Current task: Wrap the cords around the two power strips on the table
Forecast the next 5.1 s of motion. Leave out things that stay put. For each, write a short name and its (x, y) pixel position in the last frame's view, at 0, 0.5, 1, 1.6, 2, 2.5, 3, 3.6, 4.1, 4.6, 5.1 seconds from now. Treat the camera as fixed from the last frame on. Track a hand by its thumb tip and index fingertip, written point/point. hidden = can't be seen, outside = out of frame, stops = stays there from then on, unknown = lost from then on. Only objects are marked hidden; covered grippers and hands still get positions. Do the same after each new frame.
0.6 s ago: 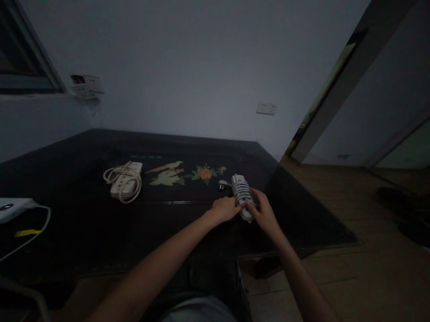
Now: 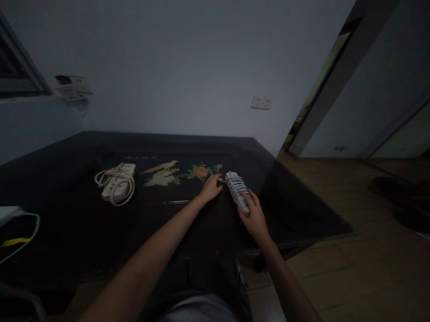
left hand: (221, 186)/(223, 176) (224, 188)/(225, 186) (224, 187)/(225, 186) (228, 189)/(236, 175) (229, 192)/(237, 177) (227, 188)/(230, 186) (226, 188)/(229, 186) (227, 188)/(228, 183) (232, 191)/(234, 179) stops

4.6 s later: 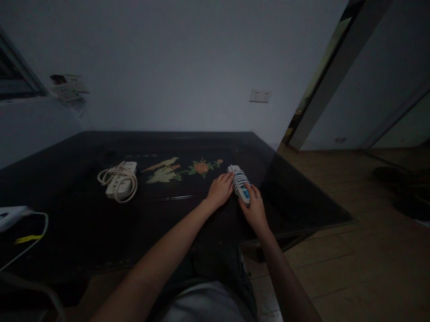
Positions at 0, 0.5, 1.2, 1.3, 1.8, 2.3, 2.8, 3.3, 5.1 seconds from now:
cream power strip with cream cord: (122, 181) (122, 181) (122, 181) (122, 181) (122, 181) (122, 181) (122, 181) (122, 181) (171, 187)
left hand: (233, 185)/(236, 174) (232, 186)/(235, 173) (228, 183)/(230, 171) (225, 180)/(227, 170) (224, 181)/(227, 178) (224, 181)/(227, 180) (225, 180)/(226, 178) (205, 166)/(209, 163) unknown
right hand: (242, 199)/(244, 184) (242, 199)/(244, 184) (241, 199)/(244, 184) (241, 199)/(244, 184) (240, 199)/(245, 184) (241, 199)/(243, 185) (240, 198)/(245, 184) (250, 194)/(251, 184) (175, 184)/(178, 177)

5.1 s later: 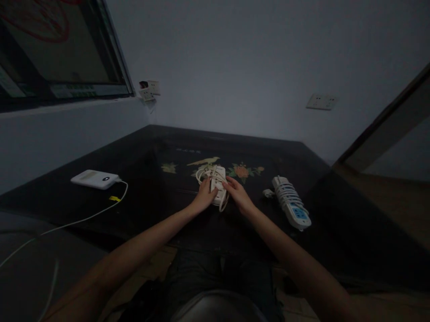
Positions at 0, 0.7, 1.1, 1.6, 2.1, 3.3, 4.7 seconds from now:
cream power strip with cream cord: (218, 185) (239, 202) (239, 202) (238, 202) (237, 203) (235, 205) (240, 202)
right hand: (223, 183)/(224, 176) (260, 172)/(255, 170) (254, 178)/(251, 181) (243, 175)/(241, 177) (225, 194)/(228, 189) (225, 189)/(226, 188) (248, 186)/(248, 180)

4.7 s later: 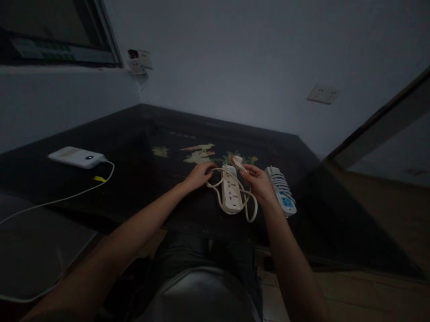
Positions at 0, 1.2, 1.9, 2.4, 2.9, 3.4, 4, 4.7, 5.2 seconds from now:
cream power strip with cream cord: (231, 189) (233, 187) (230, 187) (230, 188) (232, 189) (230, 188) (228, 189) (220, 197) (218, 200)
left hand: (212, 172)/(218, 168) (240, 208)/(249, 207) (256, 215)/(260, 209) (253, 220)/(259, 206) (219, 206)/(222, 199) (173, 191)/(176, 190) (195, 201)/(198, 193) (213, 185)/(210, 177) (209, 182)/(207, 177)
right hand: (240, 173)/(242, 168) (266, 198)/(267, 197) (260, 210)/(256, 213) (257, 215)/(257, 226) (268, 211)/(266, 219) (272, 209)/(274, 203) (224, 170)/(219, 166) (214, 170)/(213, 171) (211, 170)/(212, 161)

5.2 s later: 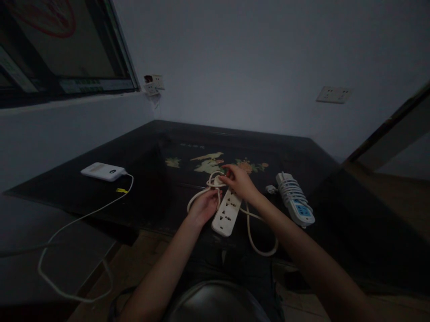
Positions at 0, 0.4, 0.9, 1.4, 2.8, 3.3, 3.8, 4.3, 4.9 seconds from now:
cream power strip with cream cord: (228, 209) (227, 208) (227, 210) (230, 203) (228, 206) (218, 207) (215, 211) (219, 208) (227, 203)
left hand: (219, 191)/(217, 186) (223, 194)/(223, 188) (223, 200)/(219, 189) (230, 218)/(233, 198) (221, 193)/(224, 192) (212, 188)/(209, 186) (212, 191)/(208, 189) (210, 188)/(210, 185) (222, 219)/(227, 196)
right hand: (220, 179)/(220, 170) (217, 183)/(216, 181) (219, 188)/(214, 184) (218, 182)/(218, 178) (234, 178)/(232, 174) (239, 173)/(238, 169) (252, 172)/(252, 167) (254, 172)/(256, 169) (250, 191)/(244, 186)

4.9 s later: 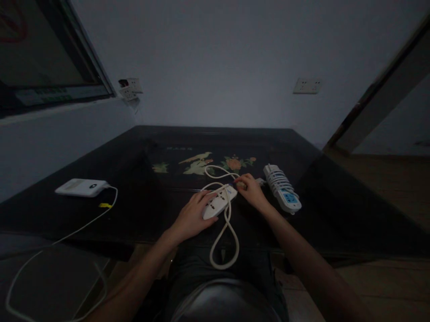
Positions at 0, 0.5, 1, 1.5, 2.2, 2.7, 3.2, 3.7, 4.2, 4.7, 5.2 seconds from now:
cream power strip with cream cord: (218, 202) (218, 204) (213, 197) (211, 187) (194, 171) (177, 162) (185, 181) (181, 186) (172, 177) (150, 151) (67, 132)
left hand: (214, 219)/(217, 196) (211, 219)/(211, 199) (209, 213)/(203, 194) (211, 205)/(197, 185) (194, 186)/(184, 169) (180, 176)/(169, 161) (190, 188)/(187, 178) (177, 177)/(190, 177) (180, 175)/(175, 167) (156, 164)/(139, 144) (115, 155)/(66, 137)
right hand: (240, 187)/(233, 183) (241, 193)/(231, 188) (234, 202)/(225, 194) (214, 218)/(215, 220) (250, 209)/(245, 214) (263, 196)/(258, 207) (247, 163)/(243, 167) (233, 150)/(230, 155) (225, 150)/(223, 153) (229, 151)/(230, 162) (249, 92)/(256, 101)

